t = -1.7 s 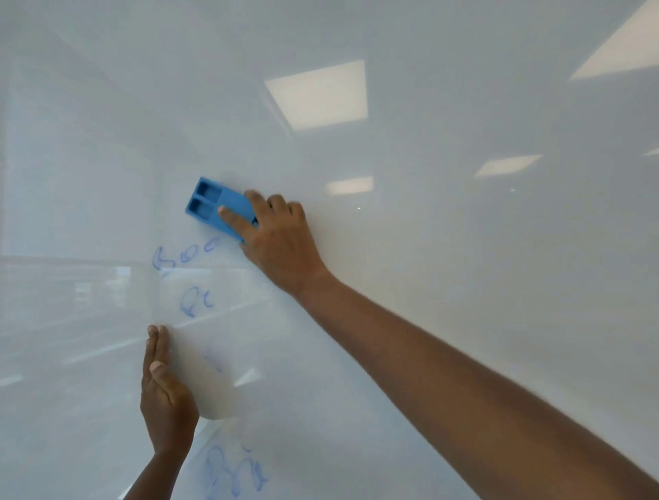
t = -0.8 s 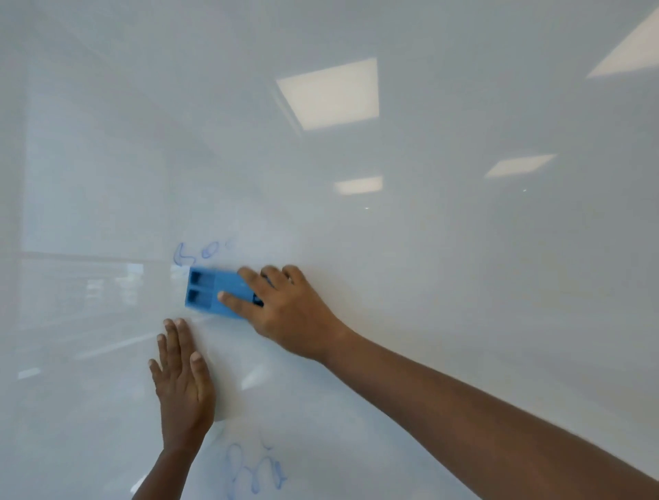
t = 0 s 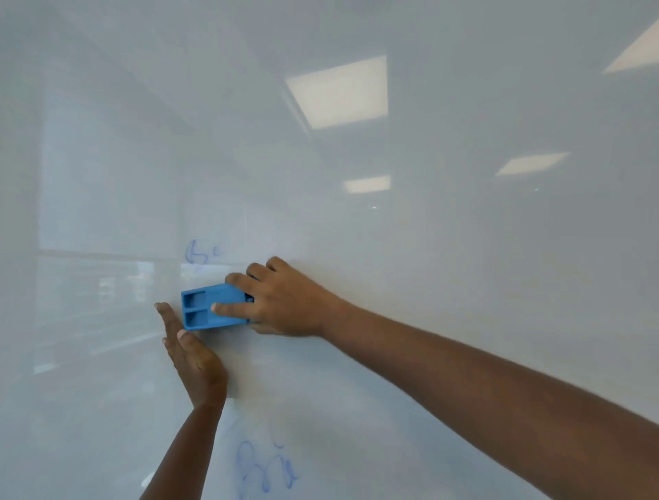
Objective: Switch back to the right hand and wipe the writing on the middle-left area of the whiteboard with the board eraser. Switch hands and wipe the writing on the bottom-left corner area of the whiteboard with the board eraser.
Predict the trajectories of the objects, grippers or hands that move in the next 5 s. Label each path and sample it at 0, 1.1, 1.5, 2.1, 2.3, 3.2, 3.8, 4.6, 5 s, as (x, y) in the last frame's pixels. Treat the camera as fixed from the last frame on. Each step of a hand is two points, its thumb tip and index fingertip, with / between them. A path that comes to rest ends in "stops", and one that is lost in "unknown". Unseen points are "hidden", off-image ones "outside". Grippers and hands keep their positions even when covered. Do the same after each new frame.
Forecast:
blue board eraser: (222, 306) (194, 229) (310, 443) (296, 377) outside outside outside outside (222, 364)
left hand: (181, 334)/(160, 305) (205, 245)/(166, 215) (319, 455)/(311, 405) (298, 390)/(276, 348) outside/(324, 468) outside outside outside (240, 368)/(195, 353)
right hand: (246, 314)/(212, 299) (425, 180)/(412, 155) (434, 212)/(421, 178) (443, 220)/(427, 186) (444, 222)/(428, 188) (443, 226)/(428, 187) stops

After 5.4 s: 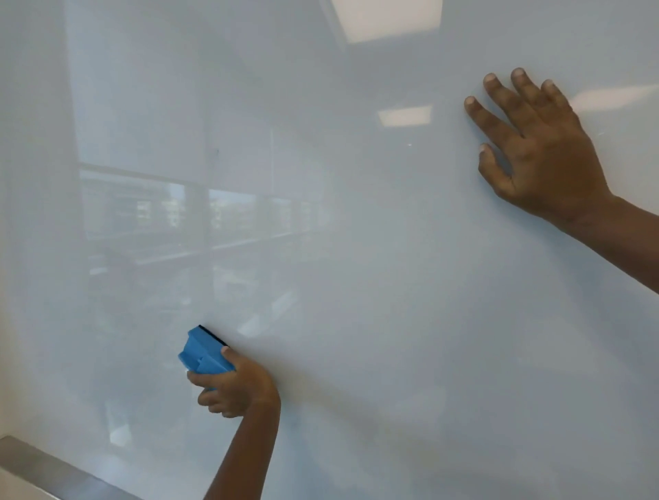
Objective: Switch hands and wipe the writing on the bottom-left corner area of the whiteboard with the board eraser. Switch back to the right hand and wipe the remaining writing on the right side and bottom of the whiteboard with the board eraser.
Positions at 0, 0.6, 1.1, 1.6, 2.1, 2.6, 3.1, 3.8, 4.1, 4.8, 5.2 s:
blue board eraser: (214, 361) (342, 60) (207, 138) (327, 96) (256, 300) (291, 410) (381, 201) (409, 95) outside outside outside
left hand: (224, 352)/(193, 374) (364, 71)/(305, 40) (221, 132)/(171, 136) (348, 110)/(293, 78) (276, 295)/(228, 301) (292, 391)/(269, 437) (412, 206)/(347, 193) (392, 129)/(338, 95) (376, 135)/(328, 103) (355, 147)/(329, 107) (353, 169)/(334, 129)
right hand: (485, 140)/(476, 96) (485, 138)/(476, 96) (486, 139)/(477, 97) (487, 138)/(477, 96) (487, 143)/(478, 99) (488, 151)/(478, 104) (484, 155)/(478, 97) (430, 121)/(403, 74) outside (567, 40)/outside outside

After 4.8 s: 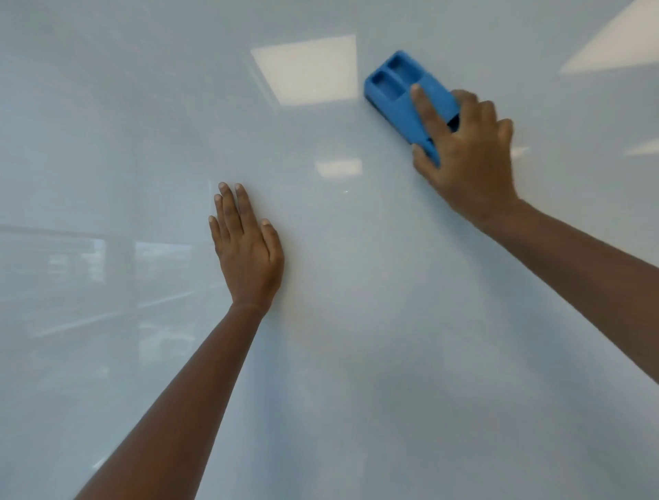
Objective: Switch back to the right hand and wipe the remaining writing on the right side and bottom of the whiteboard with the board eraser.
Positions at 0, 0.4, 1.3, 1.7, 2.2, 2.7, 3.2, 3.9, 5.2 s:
blue board eraser: (415, 107) (611, 189) (589, 297) (505, 118) (526, 116) (653, 304) (379, 403) outside outside
left hand: (259, 221)/(233, 184) (259, 241)/(239, 204) (246, 248)/(240, 209) (253, 251)/(241, 208) (258, 261)/(246, 218) (269, 289)/(257, 245) (293, 331)/(271, 289) (406, 417)/(383, 363) (424, 438)/(409, 391)
right hand: (418, 141)/(422, 83) (575, 213)/(641, 178) (580, 321)/(607, 279) (478, 151)/(522, 87) (518, 157)/(542, 96) (601, 321)/outside (378, 454)/(384, 392) outside outside

